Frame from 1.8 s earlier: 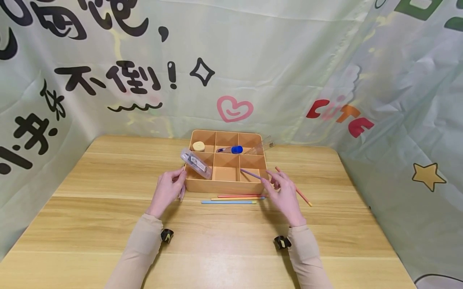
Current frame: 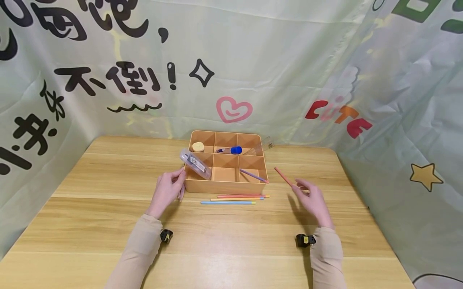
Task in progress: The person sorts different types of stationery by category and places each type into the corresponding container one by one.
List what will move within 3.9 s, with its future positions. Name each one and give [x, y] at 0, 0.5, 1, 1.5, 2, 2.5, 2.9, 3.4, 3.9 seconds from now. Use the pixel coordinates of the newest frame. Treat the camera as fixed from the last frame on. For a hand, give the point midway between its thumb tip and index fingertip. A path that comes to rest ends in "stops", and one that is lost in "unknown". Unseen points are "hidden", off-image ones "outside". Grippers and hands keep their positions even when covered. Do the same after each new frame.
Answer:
red pencil with yellow end: [292, 185] [292, 185] [292, 185] [292, 186] [293, 186] [293, 187] [295, 184] [297, 178] [295, 174]
right hand: [299, 184] [301, 193] [304, 198] [306, 200] [309, 201] [310, 201] [312, 200] [311, 196] [311, 190]

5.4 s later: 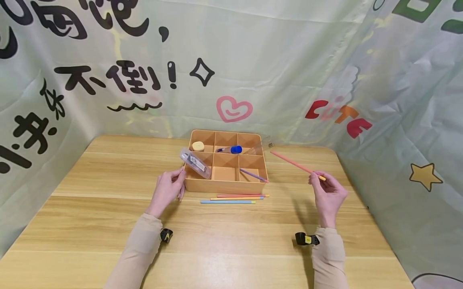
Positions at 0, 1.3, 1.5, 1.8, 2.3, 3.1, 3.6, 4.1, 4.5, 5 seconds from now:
red pencil with yellow end: [298, 165] [276, 172] [273, 172] [270, 173] [267, 174] [264, 172] [260, 175] stops
right hand: [318, 173] [291, 177] [288, 177] [285, 177] [282, 178] [279, 178] [274, 180] stops

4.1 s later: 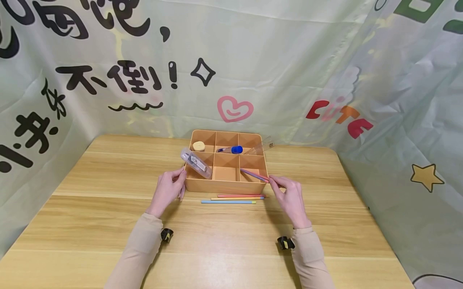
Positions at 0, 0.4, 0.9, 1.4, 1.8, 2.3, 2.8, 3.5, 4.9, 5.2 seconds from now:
red pencil with yellow end: [244, 196] [244, 196] [244, 196] [244, 196] [244, 196] [244, 196] [244, 196] [244, 196] [269, 199] [278, 193]
right hand: [274, 180] [274, 180] [275, 177] [284, 175] [287, 178] [280, 194] [274, 198] [268, 198] [296, 199] [307, 193]

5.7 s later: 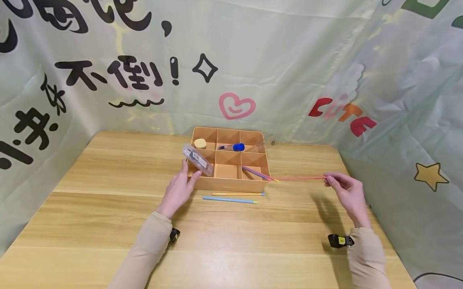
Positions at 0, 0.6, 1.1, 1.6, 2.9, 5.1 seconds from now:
red pencil with yellow end: [298, 178] [304, 164] [295, 161] [280, 161] [268, 166] [260, 175]
right hand: [331, 177] [335, 164] [322, 162] [303, 163] [289, 171] [289, 180]

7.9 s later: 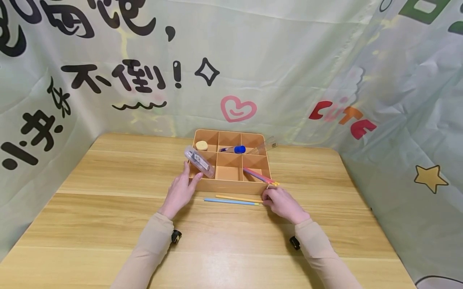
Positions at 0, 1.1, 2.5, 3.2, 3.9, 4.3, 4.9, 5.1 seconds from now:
yellow pencil with blue end: [242, 199] [249, 199] [270, 161] [277, 160] [273, 164] [270, 167] [266, 170] [265, 170]
right hand: [268, 203] [278, 202] [298, 175] [303, 166] [295, 166] [291, 170] [285, 174] [285, 174]

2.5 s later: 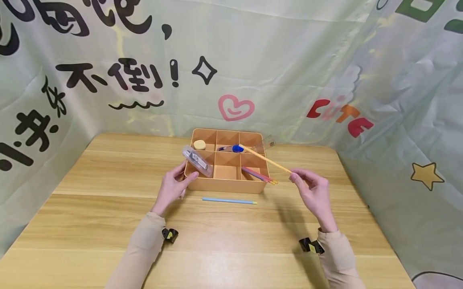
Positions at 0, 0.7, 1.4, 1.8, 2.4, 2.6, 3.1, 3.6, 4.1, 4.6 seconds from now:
yellow pencil with blue end: [268, 160] [275, 159] [271, 162] [268, 166] [264, 169] [264, 169] [262, 171] [262, 174] stops
right hand: [296, 174] [301, 164] [293, 164] [289, 168] [284, 172] [283, 173] [280, 175] [278, 177] stops

